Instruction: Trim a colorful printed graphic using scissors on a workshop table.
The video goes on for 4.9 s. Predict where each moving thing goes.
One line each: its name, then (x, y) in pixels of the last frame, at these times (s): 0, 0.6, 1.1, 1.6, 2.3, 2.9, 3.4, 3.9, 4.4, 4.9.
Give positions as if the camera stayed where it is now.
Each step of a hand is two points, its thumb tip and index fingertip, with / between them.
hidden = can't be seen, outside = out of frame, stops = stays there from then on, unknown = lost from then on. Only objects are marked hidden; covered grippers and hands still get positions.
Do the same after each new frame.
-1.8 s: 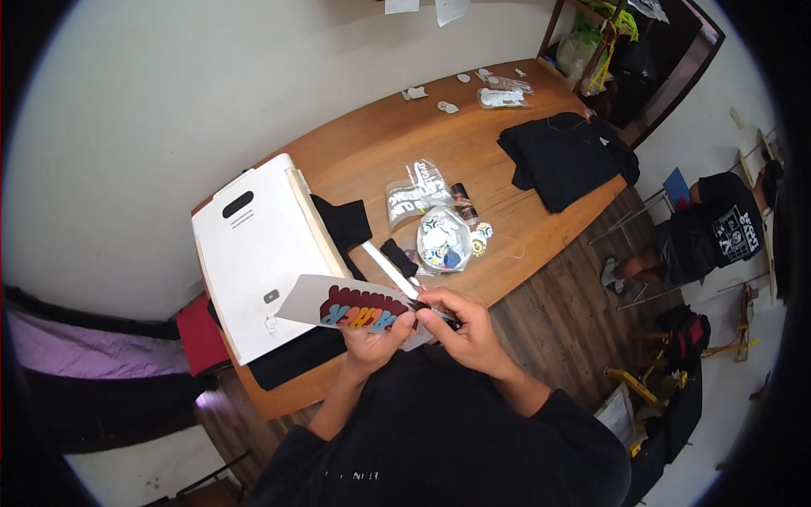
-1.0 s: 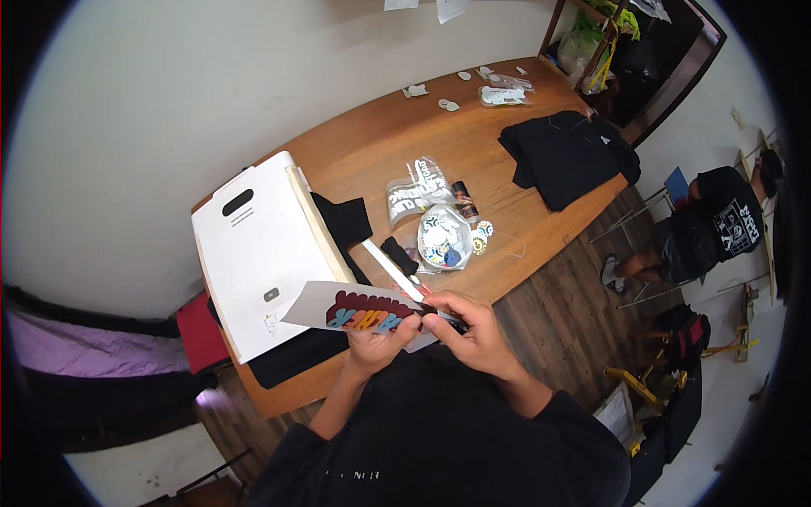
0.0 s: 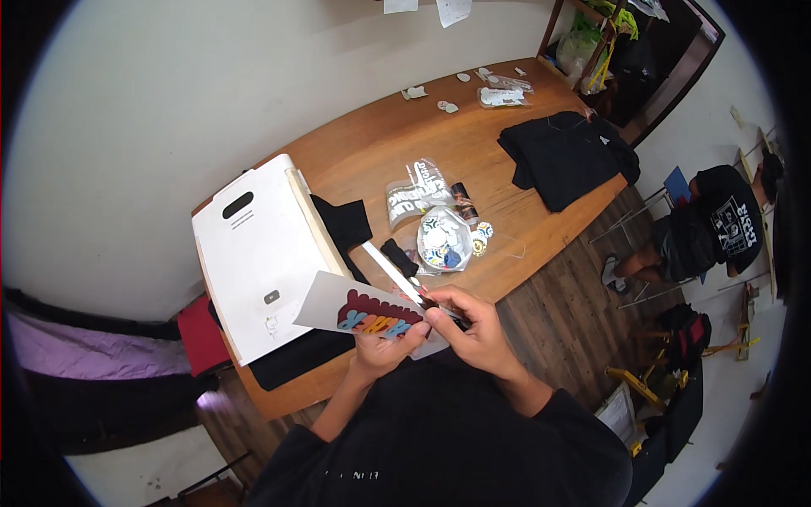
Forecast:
colorful TEACHER graphic transfer sheet: (374, 313) (374, 312) (376, 313) (392, 321) (382, 314) (386, 317) (392, 318) (398, 319) (404, 323) (410, 328)
left hand: (419, 325)/(413, 311) (416, 322)/(409, 307) (418, 323)/(411, 307) (431, 336)/(425, 323) (422, 329)/(416, 316) (428, 331)/(422, 319) (433, 337)/(425, 320) (436, 338)/(427, 318) (441, 345)/(432, 318) (446, 352)/(437, 327)
right hand: (425, 313)/(423, 297) (426, 316)/(421, 299) (425, 316)/(420, 300) (429, 313)/(426, 297) (428, 323)/(425, 306) (427, 319)/(425, 301) (428, 315)/(426, 299) (427, 314)/(424, 296) (428, 312)/(424, 295) (439, 303)/(433, 288)

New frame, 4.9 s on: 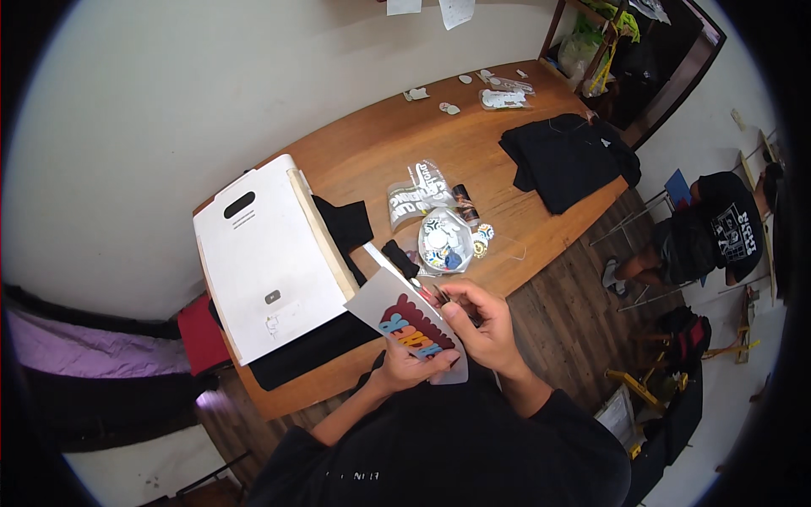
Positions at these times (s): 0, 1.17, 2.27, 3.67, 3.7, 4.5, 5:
colorful TEACHER graphic transfer sheet: (411, 330) (410, 323) (420, 330) (406, 295) (408, 294) (427, 291) (393, 246)
small black thread-snip scissors: (446, 300) (450, 311) hidden hidden hidden (442, 215) (487, 203)
left hand: (446, 353)/(438, 328) (444, 347)/(436, 319) (455, 352)/(444, 321) (442, 317)/(415, 288) (442, 312)/(414, 283) (447, 318)/(422, 280) (422, 308)/(400, 264)

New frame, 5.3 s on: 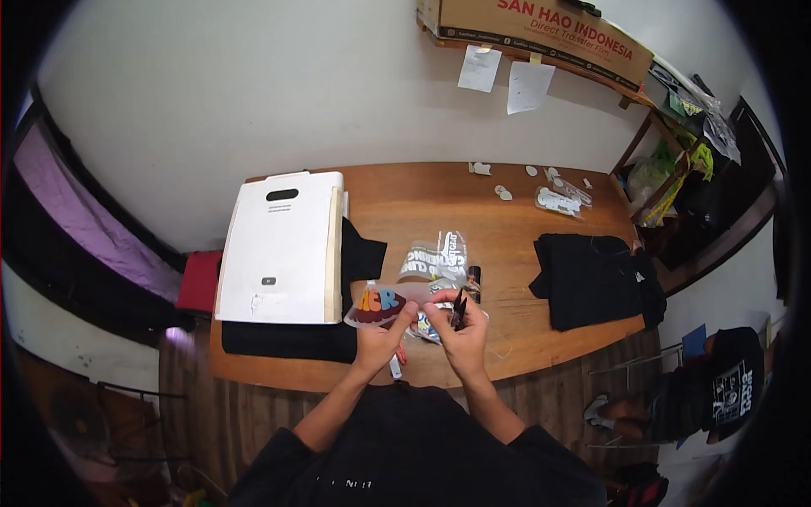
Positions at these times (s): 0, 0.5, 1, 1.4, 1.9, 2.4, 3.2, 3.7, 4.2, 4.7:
colorful TEACHER graphic transfer sheet: (384, 303) (364, 289) (355, 300) (344, 315) (331, 317) (328, 313) (336, 300) (375, 295) (385, 276) (393, 274)
small black thread-snip scissors: (459, 311) (457, 349) (417, 325) (399, 340) (389, 343) (429, 322) (431, 308) (424, 318) (462, 324) (473, 335)
left hand: (405, 304)/(404, 304) (396, 297)/(390, 266) (381, 311)/(383, 297) (374, 323)/(376, 315) (365, 325)/(367, 324) (360, 316)/(367, 323) (356, 303)/(361, 307) (394, 304)/(397, 305) (419, 287)/(417, 287) (416, 278)/(417, 279)
right hand: (431, 300)/(434, 289) (460, 324)/(444, 330) (414, 330)/(403, 324) (390, 344)/(388, 335) (378, 347)/(378, 339) (415, 313)/(425, 301) (427, 307)/(426, 304) (415, 320)/(416, 314) (454, 328)/(457, 323) (464, 335)/(465, 331)

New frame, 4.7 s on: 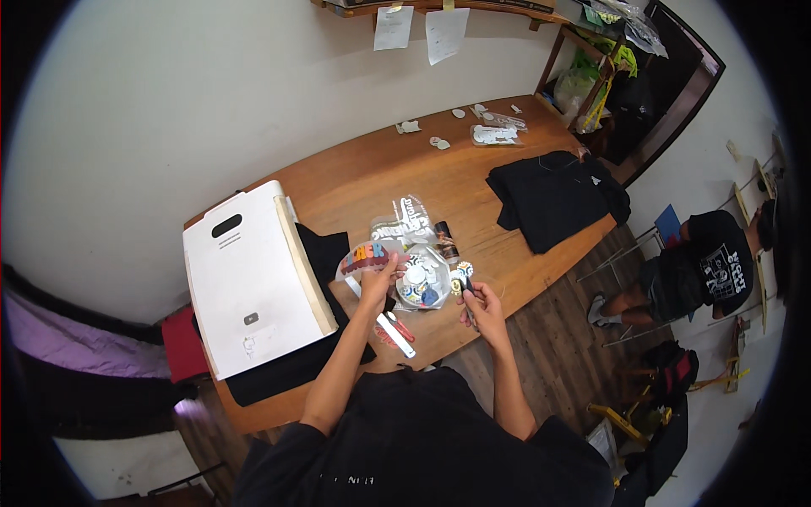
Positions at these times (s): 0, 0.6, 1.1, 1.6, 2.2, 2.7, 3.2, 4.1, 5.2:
colorful TEACHER graphic transfer sheet: (367, 260) (347, 299) (336, 324) (336, 323) (336, 322) (330, 325) (332, 328) (336, 330) (340, 331)
small black thread-snip scissors: (469, 288) (416, 303) (405, 328) (403, 325) stops
left hand: (392, 255)/(392, 255) (380, 296)/(377, 288) (375, 319)/(371, 313) (373, 317)/(373, 313) (372, 316)/(372, 313) (375, 320)/(371, 313) (382, 325)/(376, 316) (386, 330)/(379, 320) (387, 333)/(382, 323)
right hand: (461, 290)/(459, 287) (408, 318)/(403, 301) (396, 339)/(392, 331) (396, 336)/(390, 331) (394, 334)/(390, 330) (396, 330)/(388, 325) (396, 334)/(391, 331) (399, 333)/(392, 330) (401, 329)/(394, 325)

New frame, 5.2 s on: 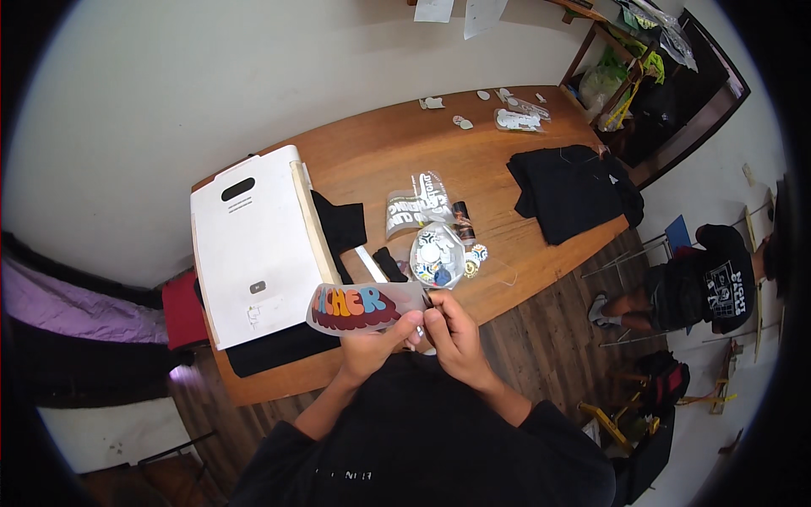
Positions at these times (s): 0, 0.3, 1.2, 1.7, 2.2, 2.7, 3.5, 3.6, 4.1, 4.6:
colorful TEACHER graphic transfer sheet: (359, 307) (364, 308) (369, 311) (370, 312) (373, 313) (370, 314) (447, 232) (466, 232) (472, 257) (378, 301)
small black thread-snip scissors: (428, 302) (429, 301) (433, 300) (433, 298) (437, 292) (439, 243) (499, 259) (514, 258) (510, 272) (465, 287)
left hand: (409, 312)/(403, 302) (410, 313)/(404, 302) (417, 321)/(411, 310) (418, 322)/(414, 312) (422, 326)/(418, 312) (407, 320)/(404, 315) (423, 277)/(423, 274) (425, 263)/(424, 258) (424, 291)/(431, 303) (412, 303)/(405, 282)
right hand: (423, 310)/(415, 305) (423, 311)/(414, 305) (426, 311)/(418, 306) (427, 309)/(420, 301) (431, 301)/(420, 297) (434, 251)/(428, 258) (476, 244)/(479, 240) (490, 241)/(494, 239) (486, 260)/(489, 258) (439, 294)/(436, 273)

